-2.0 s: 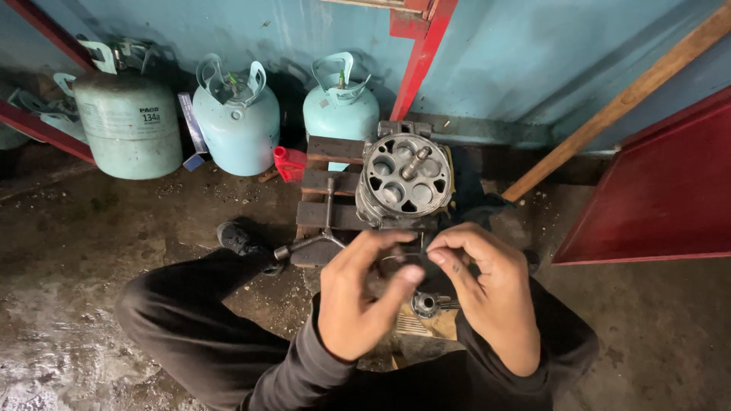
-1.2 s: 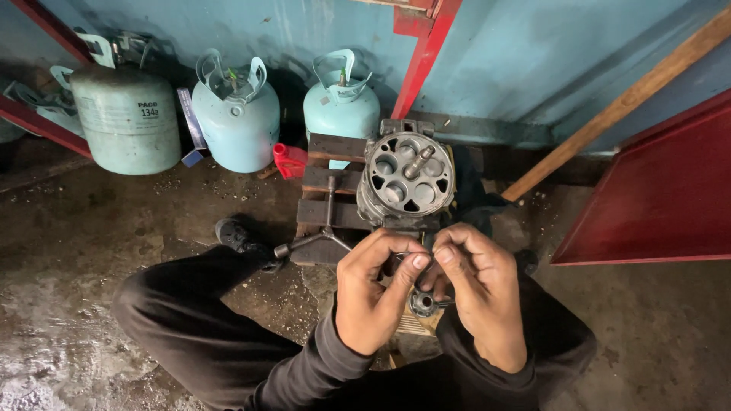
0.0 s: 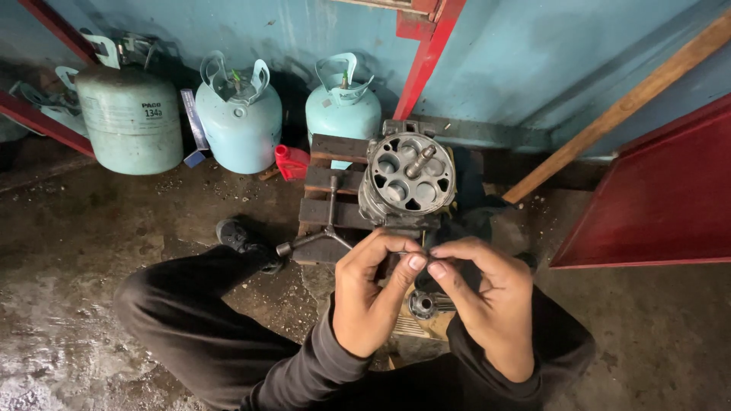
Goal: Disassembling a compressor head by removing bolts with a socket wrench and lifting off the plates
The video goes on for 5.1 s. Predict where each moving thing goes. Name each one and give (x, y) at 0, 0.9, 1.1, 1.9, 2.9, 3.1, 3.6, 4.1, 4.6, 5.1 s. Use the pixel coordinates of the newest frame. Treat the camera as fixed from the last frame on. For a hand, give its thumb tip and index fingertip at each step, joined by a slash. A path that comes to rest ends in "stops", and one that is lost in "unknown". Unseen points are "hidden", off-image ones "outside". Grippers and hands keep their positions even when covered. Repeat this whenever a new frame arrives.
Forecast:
thin black O-ring: (409, 256) (386, 250) (399, 244) (403, 243) (408, 247) (408, 252) (409, 259) (419, 288) (424, 204) (431, 183)
left hand: (422, 259)/(420, 258) (432, 275)/(430, 266) (432, 273)/(431, 264) (424, 280)/(427, 270) (428, 285)/(428, 275) (430, 293)/(431, 282) (429, 304)/(430, 286) (386, 267)/(391, 250) (376, 198)/(378, 183) (381, 178)/(382, 162)
right hand: (432, 271)/(435, 255) (434, 282)/(442, 270) (434, 279)/(437, 272) (438, 276)/(441, 270) (446, 279)/(444, 268) (456, 273)/(448, 280) (452, 295)/(451, 288) (467, 299)/(464, 291) (483, 207)/(488, 188) (485, 183)/(489, 170)

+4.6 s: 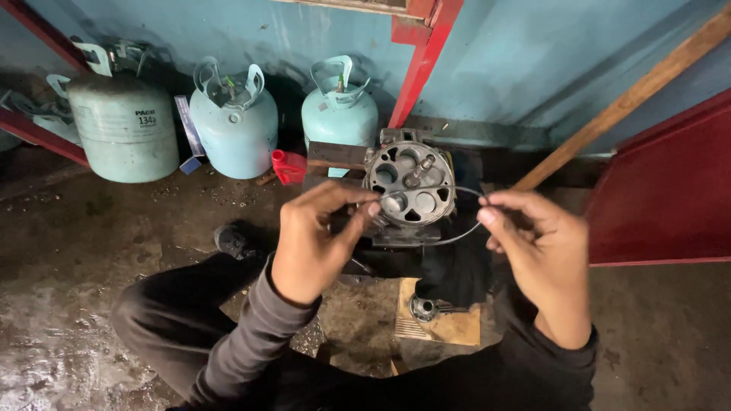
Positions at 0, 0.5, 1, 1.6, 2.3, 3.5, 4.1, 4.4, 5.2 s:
thin black O-ring: (425, 216) (431, 195) (423, 185) (418, 185) (417, 189) (415, 195) stops
left hand: (375, 212)/(377, 196) (380, 191)/(381, 175) (381, 176)/(383, 168) (376, 172)/(377, 160) (379, 183)/(381, 166) (401, 237)/(398, 156) (392, 226)/(397, 151) (390, 228)/(393, 152) (381, 224)/(383, 152)
right hand: (485, 218)/(489, 198) (486, 193)/(490, 180) (471, 178)/(476, 169) (459, 182)/(465, 169) (456, 186)/(460, 173) (427, 225)/(426, 159) (442, 227)/(440, 159) (438, 229)/(440, 157) (449, 231)/(453, 167)

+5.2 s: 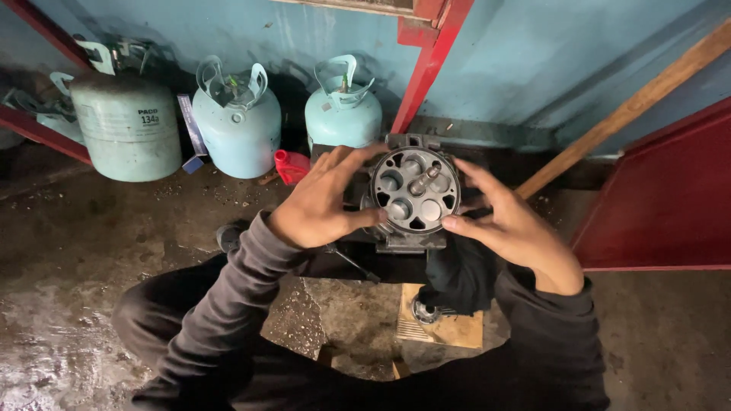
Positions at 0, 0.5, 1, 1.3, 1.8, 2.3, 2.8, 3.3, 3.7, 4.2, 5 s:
round perforated metal valve plate: hidden hidden hidden hidden hidden (450, 265) (450, 265) (452, 271) (460, 262) (547, 224) (464, 326)
left hand: (380, 220)/(383, 148) (332, 203)/(322, 229) (378, 256)/(367, 270) (429, 290)/(408, 308) (477, 362)/(482, 352) (444, 310)/(442, 300) (425, 322)/(423, 312) (425, 315)/(423, 309) (429, 307)/(425, 302) (471, 330)/(471, 315) (389, 290)/(465, 259)
right hand: (448, 228)/(453, 164) (536, 212)/(519, 229) (531, 238)/(514, 261) (546, 251)/(535, 247) (596, 279)/(578, 289) (495, 275)/(485, 276) (437, 285)/(453, 284) (439, 288)/(450, 287) (447, 276)/(450, 277) (526, 241)/(528, 242) (466, 319)/(455, 314)

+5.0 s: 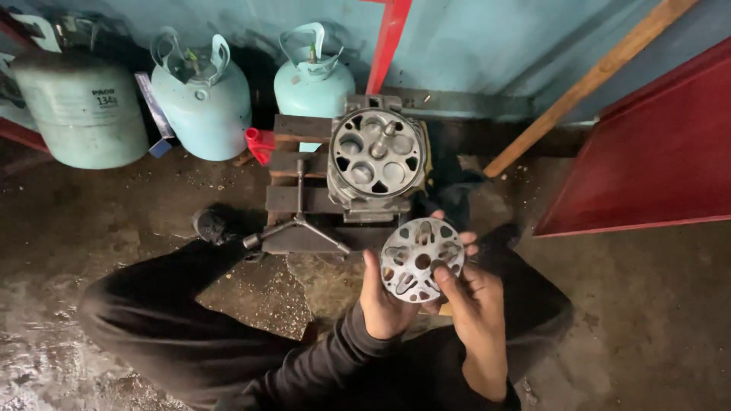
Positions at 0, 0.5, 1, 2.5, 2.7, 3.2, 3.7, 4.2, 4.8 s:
round perforated metal valve plate: (423, 260) (369, 267) (391, 277) hidden (357, 267) (390, 260) hidden hidden (372, 268)
dark cleaning rag: (451, 200) (440, 217) (432, 234) (389, 251) (386, 249) (380, 270) (385, 284) (383, 273) (420, 267)
left hand: (362, 250)/(438, 216) (333, 265)/(396, 223) (371, 270)/(409, 250) (325, 283)/(357, 258) (313, 292)/(348, 266) (356, 304)/(361, 235) (340, 289)/(390, 235) (345, 293)/(371, 255) (353, 280)/(360, 236)
right hand: (442, 275)/(433, 273) (433, 255)/(451, 237) (414, 285)/(426, 255) (358, 281)/(354, 242) (358, 283)/(357, 247) (366, 308)/(369, 266) (371, 337)/(354, 320) (370, 303)/(368, 259) (419, 279)/(418, 255)

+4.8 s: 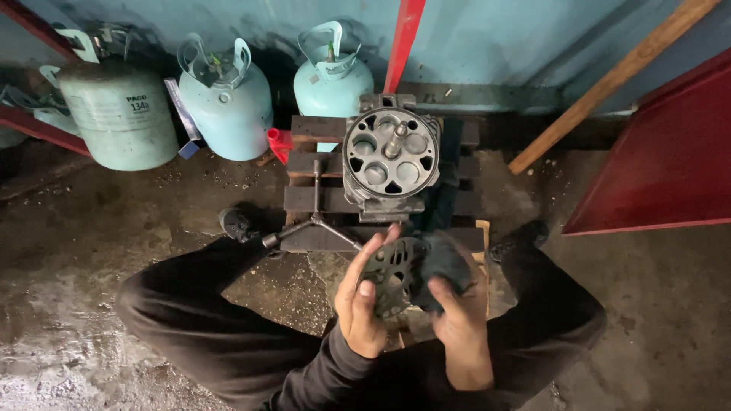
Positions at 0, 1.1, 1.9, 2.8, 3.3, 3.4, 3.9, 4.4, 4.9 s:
round perforated metal valve plate: (391, 277) (384, 262) (384, 241) (385, 249) (389, 241) (381, 240) (335, 253) (347, 256) (370, 246)
dark cleaning rag: (440, 268) (470, 257) (383, 282) (385, 286) (399, 283) (393, 276) (376, 268) (373, 253) (372, 280)
left hand: (371, 282)/(379, 237) (370, 277)/(365, 251) (343, 276)/(374, 223) (339, 278)/(386, 224) (349, 276)/(395, 211) (341, 273)/(391, 210) (301, 262)/(361, 213) (317, 246)/(374, 202) (334, 251)/(387, 200)
right hand: (439, 281)/(438, 256) (461, 254)/(468, 244) (363, 283)/(375, 268) (368, 293)/(380, 271) (383, 288)/(390, 265) (378, 284)/(385, 261) (362, 274)/(374, 255) (361, 260)/(366, 246) (359, 273)/(366, 258)

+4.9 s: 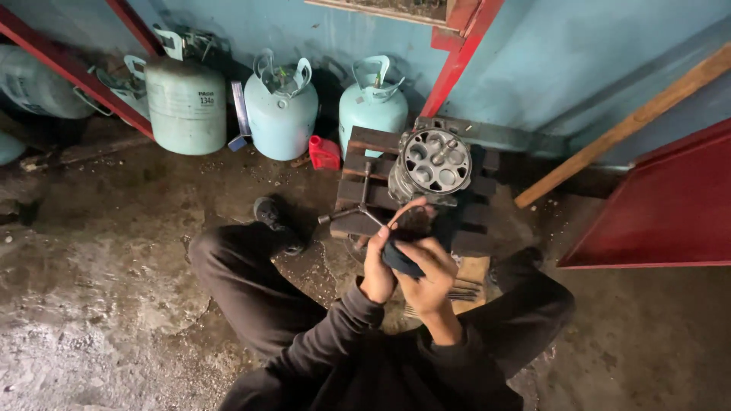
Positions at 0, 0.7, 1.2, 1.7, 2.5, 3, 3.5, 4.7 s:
round perforated metal valve plate: (409, 231) (398, 236) (397, 244) (366, 234) (374, 224) (368, 242) (367, 242) (361, 239)
dark cleaning rag: (403, 259) (421, 239) (432, 247) (378, 266) (361, 251) (392, 241) (398, 258) (467, 191)
left hand: (385, 229)/(425, 201) (377, 230)/(405, 202) (374, 220)/(380, 210) (331, 221)/(374, 188) (345, 221)/(388, 196) (353, 247)/(383, 200) (343, 238)/(371, 196) (340, 233)/(366, 194)
right hand: (393, 254)/(402, 241) (407, 235)/(419, 226) (423, 246)/(417, 233) (373, 284)/(367, 261) (372, 253)/(358, 241) (396, 244)/(387, 233) (406, 267)/(399, 254) (476, 171)/(475, 155)

